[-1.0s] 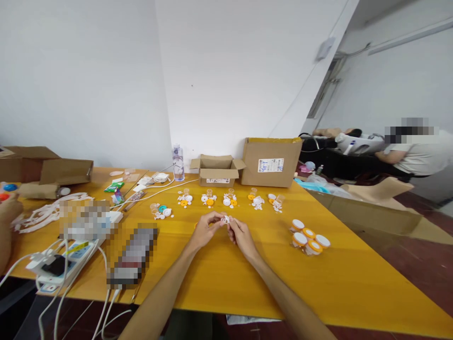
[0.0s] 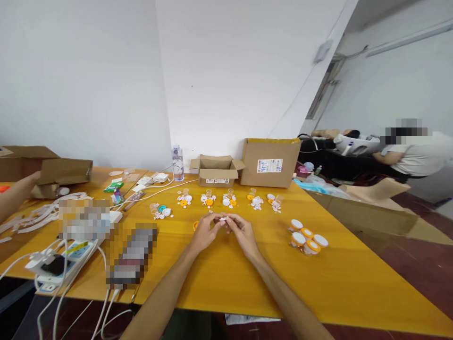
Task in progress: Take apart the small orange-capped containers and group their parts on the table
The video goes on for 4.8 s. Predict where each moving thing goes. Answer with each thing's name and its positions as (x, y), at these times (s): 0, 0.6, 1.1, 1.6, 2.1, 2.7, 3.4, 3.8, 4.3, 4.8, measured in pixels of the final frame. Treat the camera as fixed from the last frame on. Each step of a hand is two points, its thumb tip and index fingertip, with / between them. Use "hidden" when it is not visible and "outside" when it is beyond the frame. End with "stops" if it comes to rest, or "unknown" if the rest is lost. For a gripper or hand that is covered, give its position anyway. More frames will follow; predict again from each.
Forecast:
orange cap ring: (195, 226) (195, 226) (195, 226) hidden hidden hidden hidden hidden (217, 225) (207, 219)
left hand: (224, 221)/(227, 220) (225, 222)/(225, 222) (225, 223)/(227, 223) (213, 222)/(221, 220) (211, 222)/(215, 220) (214, 225)/(222, 225) (203, 214)/(206, 219) (210, 213)/(212, 222) (217, 215)/(218, 222) (205, 214)/(209, 219)
right hand: (227, 218)/(222, 217) (226, 218)/(222, 226) (227, 217)/(227, 232) (222, 223)/(226, 233) (227, 227)/(225, 227) (228, 226)/(218, 218) (214, 238)/(207, 233) (214, 236)/(211, 239) (219, 229)/(216, 230) (217, 233)/(214, 237)

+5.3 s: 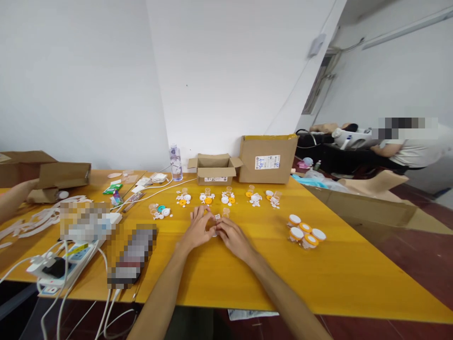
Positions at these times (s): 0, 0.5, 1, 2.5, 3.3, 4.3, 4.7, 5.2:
left hand: (212, 227)/(215, 224) (214, 231)/(215, 230) (212, 228)/(216, 232) (211, 217)/(216, 220) (212, 231)/(215, 227) (211, 237)/(214, 232) (213, 236)/(213, 237) (208, 232)/(210, 232)
right hand: (218, 230)/(213, 236) (218, 229)/(216, 234) (218, 226)/(214, 230) (225, 223)/(219, 223) (223, 227)/(214, 224) (216, 230)/(211, 233) (214, 231)/(210, 235) (220, 224)/(215, 226)

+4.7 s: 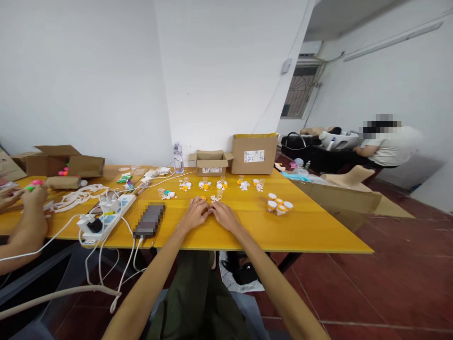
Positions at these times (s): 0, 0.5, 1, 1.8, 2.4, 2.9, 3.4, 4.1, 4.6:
left hand: (210, 211)/(210, 213) (206, 210)/(208, 210) (208, 208)/(204, 198) (205, 185)/(210, 188) (195, 184)/(202, 191) unknown
right hand: (211, 209)/(208, 212) (215, 204)/(211, 206) (223, 197)/(217, 197) (214, 191)/(212, 188) (201, 208)/(205, 197) (205, 203)/(206, 195) (210, 191)/(209, 188) (204, 199)/(206, 193) (198, 202)/(202, 198)

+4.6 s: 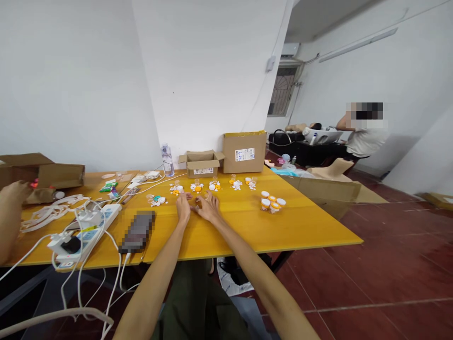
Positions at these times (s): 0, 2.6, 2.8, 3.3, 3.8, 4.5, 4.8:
small orange-capped clear container: (265, 204) hidden hidden hidden hidden (275, 216) (208, 216)
left hand: (180, 189)/(191, 196) (200, 195)/(206, 206) (200, 194)/(206, 206) (199, 193)/(205, 204) (199, 194)/(204, 206) (204, 208)/(205, 214) (211, 217)/(212, 208)
right hand: (191, 207)/(195, 202) (260, 183)/(259, 185) (261, 181)/(259, 181) (267, 178)/(268, 174) (257, 207)/(254, 195) (268, 214)/(266, 208) (209, 219)/(209, 212)

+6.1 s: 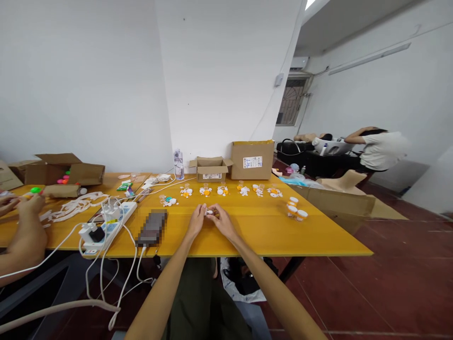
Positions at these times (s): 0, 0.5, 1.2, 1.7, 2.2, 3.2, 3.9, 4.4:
small orange-capped clear container: (210, 213) (208, 213) (208, 213) (208, 213) (208, 213) (236, 208) stops
right hand: (206, 215)/(207, 212) (205, 214)/(208, 210) (206, 214)/(208, 210) (207, 213)/(209, 210) (206, 213)/(208, 213) (228, 208)/(233, 206) (206, 210)/(205, 209) (208, 211)/(208, 210)

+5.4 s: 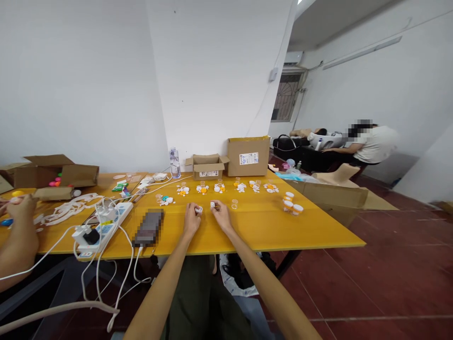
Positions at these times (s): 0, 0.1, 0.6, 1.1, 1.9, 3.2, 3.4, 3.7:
orange and white cap with small parts: (199, 210) (197, 209) (204, 208) (206, 208) (207, 207) (212, 205) (211, 206) (207, 206)
left hand: (197, 215)/(198, 210) (196, 215)/(198, 209) (204, 209)/(207, 207) (206, 209)/(206, 206) (206, 208)/(207, 207) (208, 207)/(212, 206) (210, 209)/(212, 208) (206, 207)/(209, 205)
right hand: (210, 208)/(208, 204) (209, 208)/(208, 204) (206, 209)/(205, 206) (206, 205)/(206, 211) (208, 203)/(209, 213) (215, 201)/(212, 206) (212, 203)/(210, 205) (209, 204)/(207, 206)

